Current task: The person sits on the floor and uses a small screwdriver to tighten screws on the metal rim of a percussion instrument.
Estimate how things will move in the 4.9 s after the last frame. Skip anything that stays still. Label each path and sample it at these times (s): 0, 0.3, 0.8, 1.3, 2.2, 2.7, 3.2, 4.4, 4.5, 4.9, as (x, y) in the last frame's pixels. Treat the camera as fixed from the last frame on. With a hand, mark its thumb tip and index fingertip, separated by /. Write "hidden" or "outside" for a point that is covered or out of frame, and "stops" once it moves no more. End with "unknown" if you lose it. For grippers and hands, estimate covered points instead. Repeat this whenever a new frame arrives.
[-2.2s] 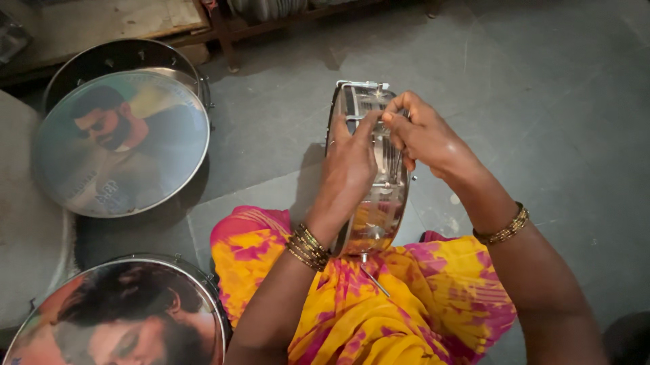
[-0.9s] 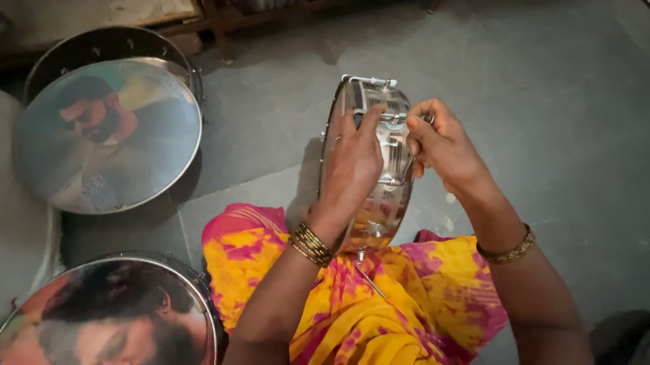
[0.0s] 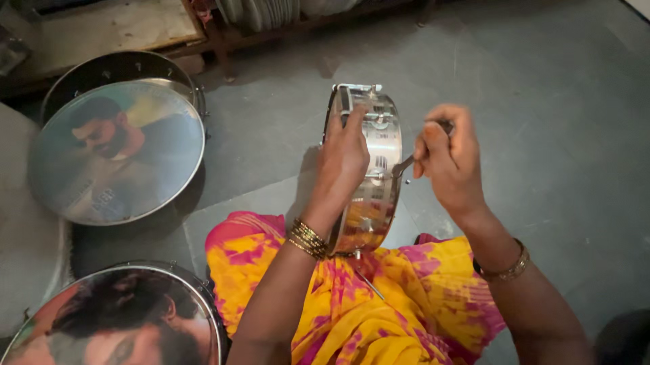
small metal wrench: (411, 159) (398, 150) (385, 185) (411, 154) (401, 213) (398, 153) (386, 192) (382, 197) (386, 205) (398, 217)
right hand: (431, 128)/(430, 122) (399, 107)/(398, 111) (385, 198)/(383, 202) (428, 123)/(428, 121) (396, 238)/(395, 241) (397, 114)/(393, 113) (379, 217)/(375, 218) (372, 224)/(372, 226) (382, 235)/(381, 237) (384, 182)/(383, 167)

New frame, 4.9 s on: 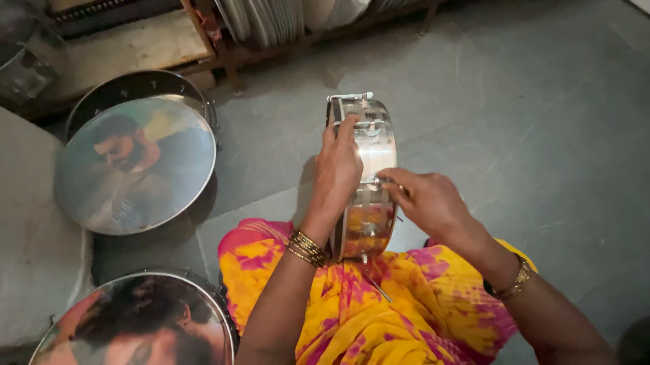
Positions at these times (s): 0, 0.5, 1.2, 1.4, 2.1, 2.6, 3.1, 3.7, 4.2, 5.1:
right hand: (384, 184)/(382, 170) (392, 198)/(385, 169) (398, 214)/(392, 181) (400, 205)/(391, 171) (393, 194)/(398, 179) (390, 191)/(395, 182) (394, 196)/(397, 177) (398, 221)/(389, 195) (402, 217)/(395, 191) (396, 199)/(401, 179)

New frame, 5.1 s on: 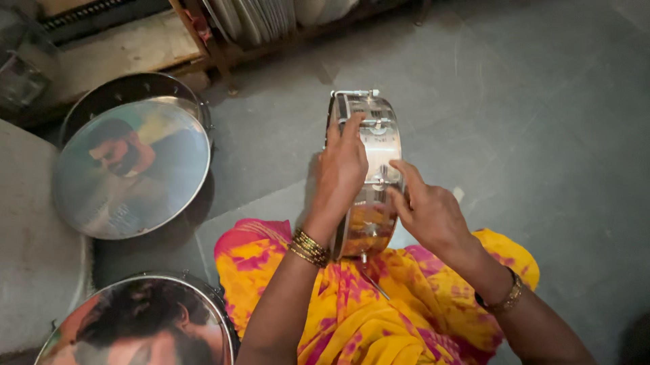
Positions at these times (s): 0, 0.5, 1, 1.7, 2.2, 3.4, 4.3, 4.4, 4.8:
hooked metal tension rod: (374, 182) (374, 182) (374, 182) (374, 182) (374, 182) (374, 182) (374, 182) (374, 182) (344, 200)
left hand: (356, 135)/(360, 113) (355, 137)/(358, 113) (356, 138)/(358, 114) (356, 137)/(359, 114) (356, 139)/(357, 114) (354, 141)/(355, 115) (347, 139)/(346, 114) (353, 139)/(351, 114) (361, 142)/(358, 118)
right hand: (394, 191)/(398, 171) (392, 190)/(395, 175) (395, 190)/(399, 175) (391, 191)/(397, 178) (396, 196)/(397, 174) (395, 194)/(397, 174) (405, 211)/(405, 201) (398, 204)/(397, 192) (362, 203)/(359, 190)

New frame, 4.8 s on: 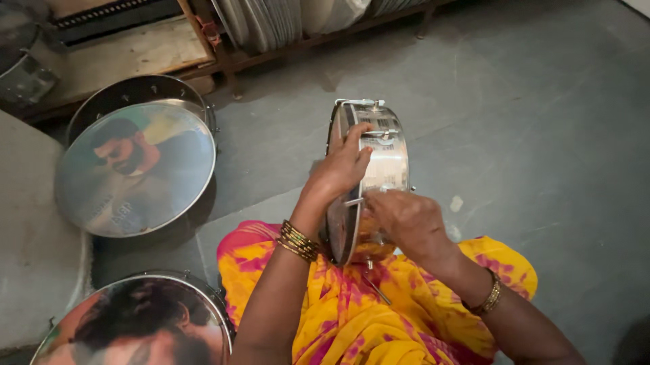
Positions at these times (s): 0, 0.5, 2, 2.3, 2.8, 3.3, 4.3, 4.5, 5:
chrome snare drum: (368, 180) (367, 185) (377, 179) (384, 191) (389, 172) (385, 177) (376, 182) stops
small metal wrench: hidden hidden hidden hidden (412, 245) (443, 201) (413, 215) (407, 239) (401, 236)
hooked metal tension rod: (357, 202) (425, 197) (410, 234) stops
left hand: (370, 149)/(367, 126) (370, 155)/(371, 129) (386, 101)/(366, 98) (398, 116)/(375, 117) (399, 136)/(376, 132) (402, 145)/(387, 149) (389, 142)/(379, 122) (384, 133)/(376, 118) (376, 133)/(372, 120)
right hand: (371, 209)/(368, 195) (429, 206)/(432, 196) (404, 225)/(400, 221) (406, 223)/(402, 228) (417, 212)/(418, 209) (471, 165)/(469, 159) (416, 205)/(419, 202) (390, 274)/(390, 270) (392, 280)/(390, 272)

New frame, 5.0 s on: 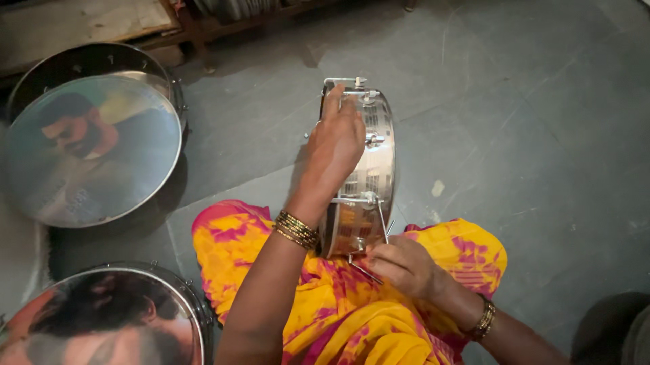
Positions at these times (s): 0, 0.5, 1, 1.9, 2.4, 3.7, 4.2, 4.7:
small metal wrench: (383, 225) (408, 186) (386, 173) (385, 227) (399, 186) (350, 264) (387, 179) (375, 233)
right hand: (374, 272)/(371, 264) (428, 166)/(424, 162) (387, 139)/(382, 143) (372, 273)/(374, 271) (413, 169)/(410, 161) (363, 308)/(361, 304) (393, 161)/(389, 157) (363, 278)/(356, 273)

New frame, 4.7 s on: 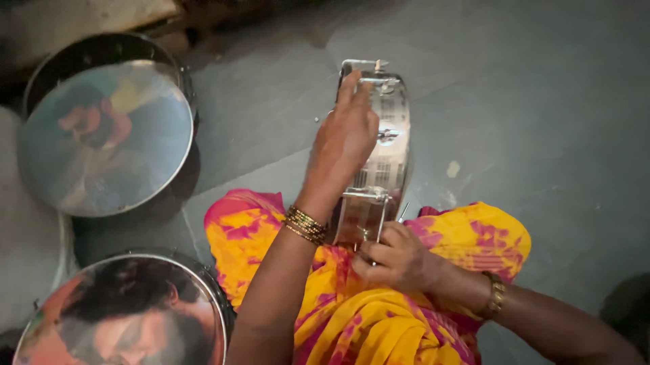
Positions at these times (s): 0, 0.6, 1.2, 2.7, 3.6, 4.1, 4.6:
small metal wrench: (382, 223) (401, 173) (386, 231) (393, 177) (403, 171) (384, 203) (411, 176)
right hand: (370, 269)/(363, 264) (407, 145)/(402, 139) (381, 280)/(373, 270) (393, 154)/(388, 146) (408, 147)/(405, 139) (379, 231)/(377, 226) (422, 162)/(422, 149)

